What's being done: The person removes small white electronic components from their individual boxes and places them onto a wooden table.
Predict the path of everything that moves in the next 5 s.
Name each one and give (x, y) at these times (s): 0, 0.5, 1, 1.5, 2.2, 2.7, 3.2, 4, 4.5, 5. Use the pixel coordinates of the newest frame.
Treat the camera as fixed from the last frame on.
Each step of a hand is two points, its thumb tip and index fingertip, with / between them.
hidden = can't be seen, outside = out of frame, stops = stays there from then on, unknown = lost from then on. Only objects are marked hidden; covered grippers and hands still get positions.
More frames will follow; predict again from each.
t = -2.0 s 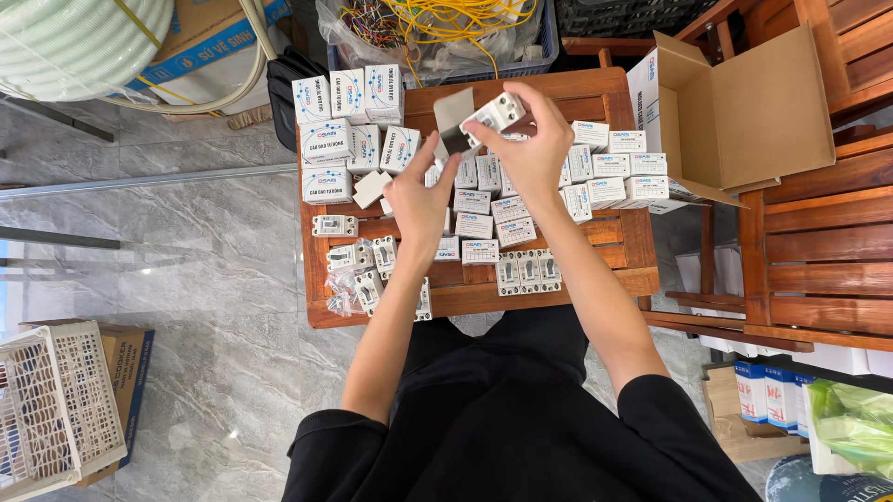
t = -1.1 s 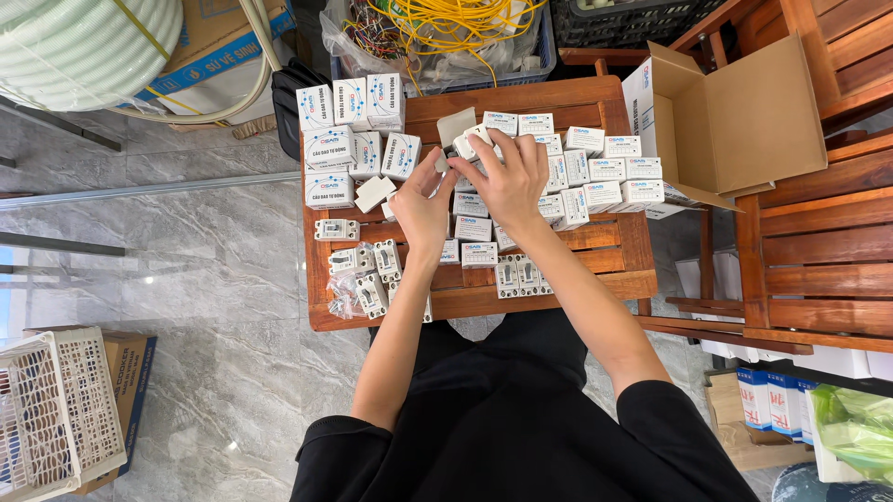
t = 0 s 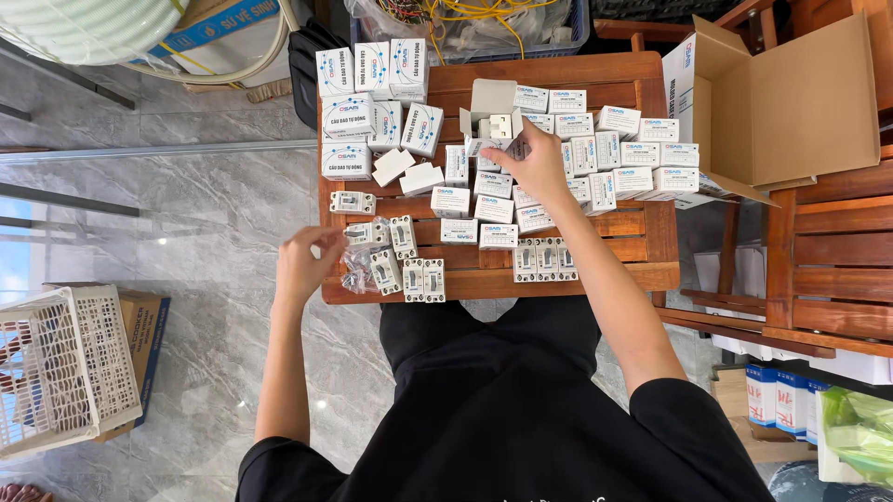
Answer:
white circuit breaker: (366, 233) (365, 234) (416, 203) (426, 200) stops
small clear bag of screws: hidden hidden hidden hidden (356, 226) (482, 109) (480, 111) (477, 114) (480, 118) hidden
left hand: (341, 241)/(343, 232) (361, 251)/(352, 226) (409, 216)/(403, 196) (375, 243)/(369, 237) (363, 230)/(359, 228) (478, 107)/(464, 103) (470, 121)/(479, 130) (478, 118)/(475, 105) (477, 121)/(475, 121) (471, 121)/(458, 104)
right hand: (479, 153)/(503, 138) (481, 153)/(504, 137) (484, 152)/(507, 139) (483, 151)/(506, 138) (482, 150)/(508, 137) (487, 149)/(508, 130) (485, 152)/(503, 124) (488, 148)/(503, 117) stops

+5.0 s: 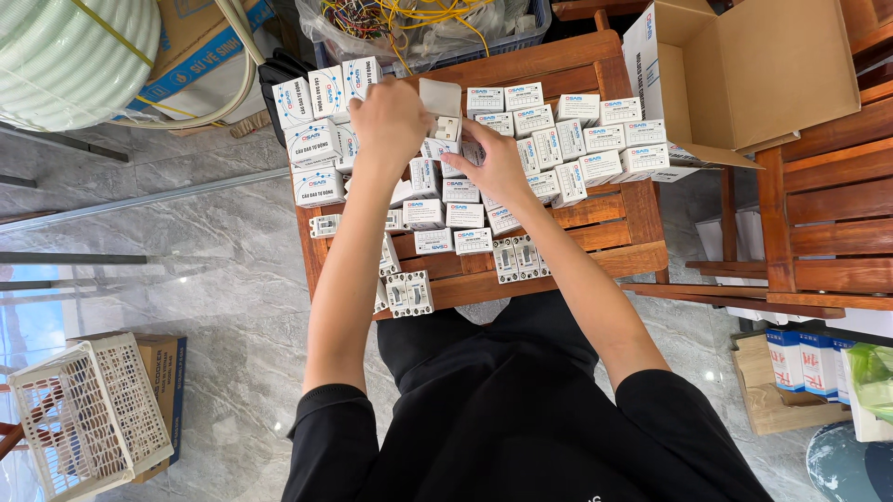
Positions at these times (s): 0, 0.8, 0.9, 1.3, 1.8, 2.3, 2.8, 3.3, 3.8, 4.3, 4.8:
white cardboard breaker box: (441, 131) (434, 131) (432, 131) (429, 135) (430, 135) (434, 105) (447, 126) (443, 132) hidden hidden hidden
white cardboard breaker box: (371, 146) (371, 146) (371, 146) (371, 146) (371, 146) (371, 146) (371, 146) (380, 142) (372, 129) (379, 138) (395, 148)
left hand: (423, 132)/(407, 118) (433, 148)/(429, 134) (434, 148)/(429, 136) (435, 148)/(407, 136) (430, 153)/(430, 140) (404, 159)/(374, 126) (373, 173)/(382, 164) (405, 150)/(366, 140) (392, 151)/(347, 117) (381, 173)/(391, 119) (384, 176)/(398, 119)
right hand: (443, 157)/(452, 122) (448, 111)/(453, 103) (449, 92)/(456, 61) (440, 136)/(436, 117) (442, 144)/(434, 136) (450, 119)/(430, 82) (452, 135)/(436, 105) (437, 128)/(435, 86) (423, 134)/(416, 98) (427, 151)/(417, 111) (455, 155)/(425, 115)

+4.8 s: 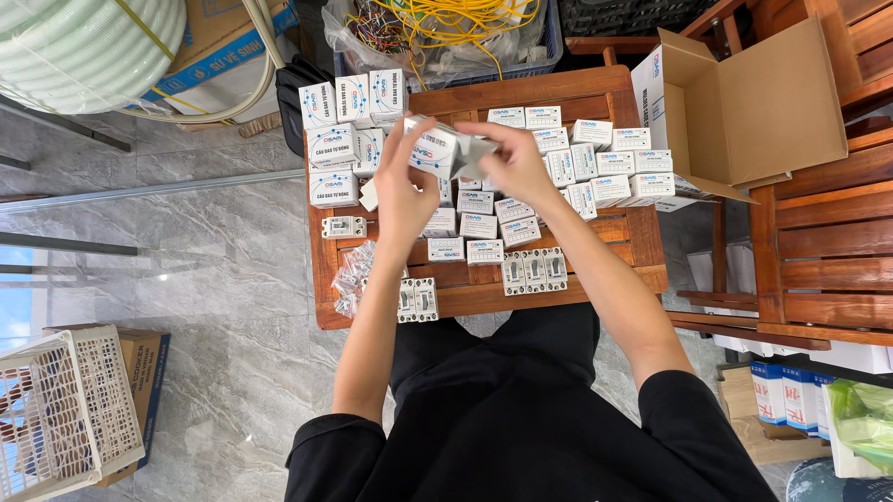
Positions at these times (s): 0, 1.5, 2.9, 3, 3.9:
white cardboard breaker box: (435, 149) (451, 141) (460, 154) (463, 152) (465, 174)
left hand: (414, 177)/(437, 124) (413, 138)/(420, 153) (461, 175)/(435, 169) (470, 185)/(432, 165) (440, 213)/(420, 193)
right hand: (482, 164)/(458, 124) (479, 133)/(469, 100) (485, 142)/(477, 123) (485, 140)/(480, 120) (506, 287)/(514, 263)

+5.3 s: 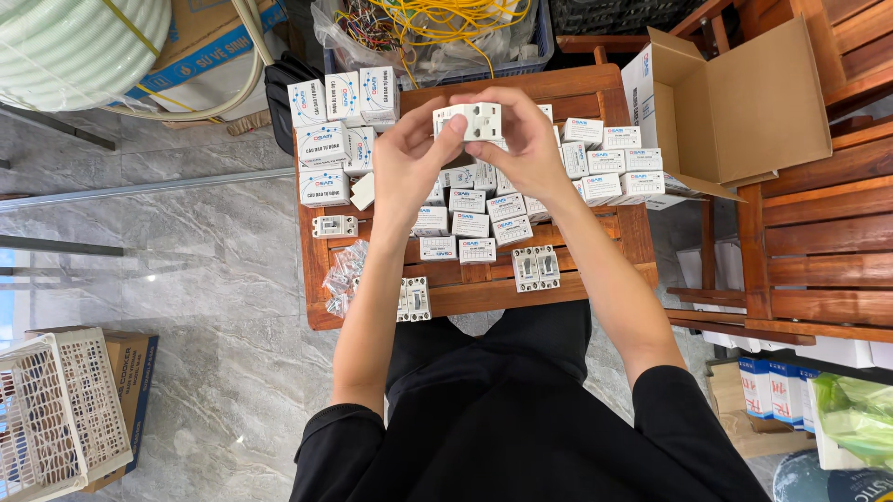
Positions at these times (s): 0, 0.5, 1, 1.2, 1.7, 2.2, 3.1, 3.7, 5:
white cardboard breaker box: (459, 170) (459, 170) (459, 170) (459, 170) (459, 170) (445, 153) (452, 151) (455, 153) (450, 142)
white circuit breaker: (469, 123) (462, 116) (456, 114) (460, 116) (471, 107) (463, 143) (463, 155) (461, 155) hidden
small clear bag of screws: hidden hidden hidden hidden hidden hidden hidden (357, 251) (436, 156)
left hand: (457, 122)/(447, 99) (444, 119)/(430, 82) (424, 112)/(424, 68) (450, 133)/(422, 69) (478, 171)/(402, 93) (454, 178)/(422, 117) (453, 183)/(417, 124) (363, 252)/(364, 243) (443, 169)/(432, 146)
right hand: (462, 149)/(472, 101) (468, 139)/(485, 107) (470, 130)/(481, 103) (470, 131)/(484, 104) (483, 126)/(489, 85) (470, 153)/(474, 113) (463, 178)/(459, 150) (465, 180)/(472, 143) (441, 165)/(442, 146)

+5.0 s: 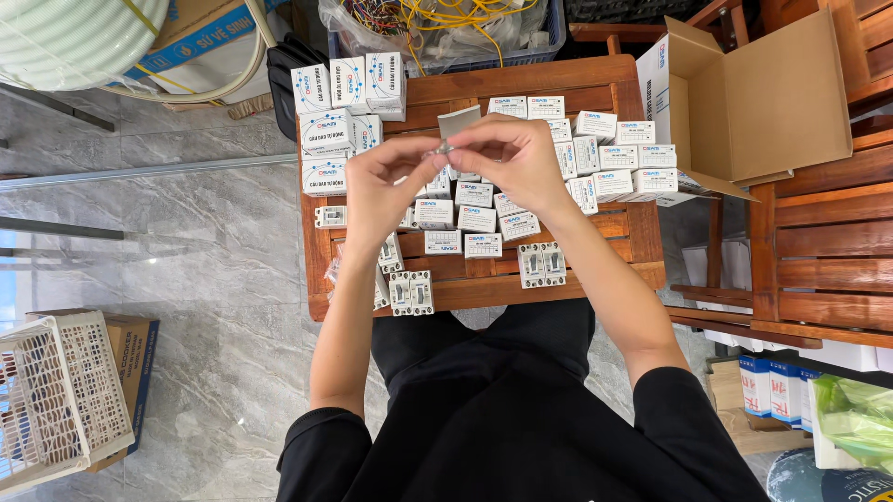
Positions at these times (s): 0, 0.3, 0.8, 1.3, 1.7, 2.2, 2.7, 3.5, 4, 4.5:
white cardboard breaker box: (460, 128) (460, 128) (455, 138) (455, 133) (464, 140) (465, 141) (466, 146) (467, 146) (468, 146) (475, 136)
small clear bag of screws: (444, 148) (461, 137) hidden hidden hidden hidden hidden hidden hidden hidden
left hand: (451, 162)/(440, 138) (448, 148)/(431, 118) (461, 169)/(437, 111) (462, 166)/(430, 146) (459, 164)/(455, 143) (459, 162)/(454, 144) (460, 161)/(467, 141) (451, 156)/(465, 140) (457, 163)/(472, 152) (455, 167)/(455, 132)
right hand: (449, 158)/(451, 138) (468, 135)/(465, 118) (456, 144)/(452, 141) (452, 153)/(447, 149) (481, 147)/(478, 154) (479, 120)/(472, 115) (481, 144)/(473, 144) (480, 147)/(475, 148) (481, 155)/(476, 155) (481, 149)/(470, 120)

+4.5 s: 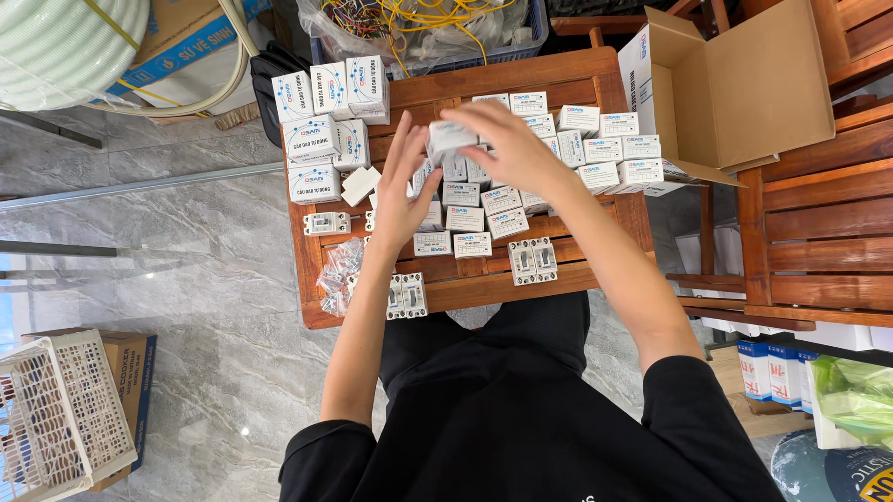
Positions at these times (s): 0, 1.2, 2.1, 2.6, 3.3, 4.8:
white cardboard breaker box: (452, 138) (555, 88) stops
white cardboard breaker box: (310, 137) (307, 136) (449, 144) (465, 181) (469, 183) (456, 172)
left hand: (436, 169)/(433, 135) (344, 142)/(272, 145) (427, 167)/(417, 138) (418, 183)/(431, 157) (441, 201)/(439, 167) (446, 156)/(445, 163)
right hand: (460, 150)/(448, 122) (554, 89)/(565, 54) (460, 164)/(455, 115) (481, 183)/(456, 143) (484, 190)/(463, 149) (464, 170)/(473, 156)

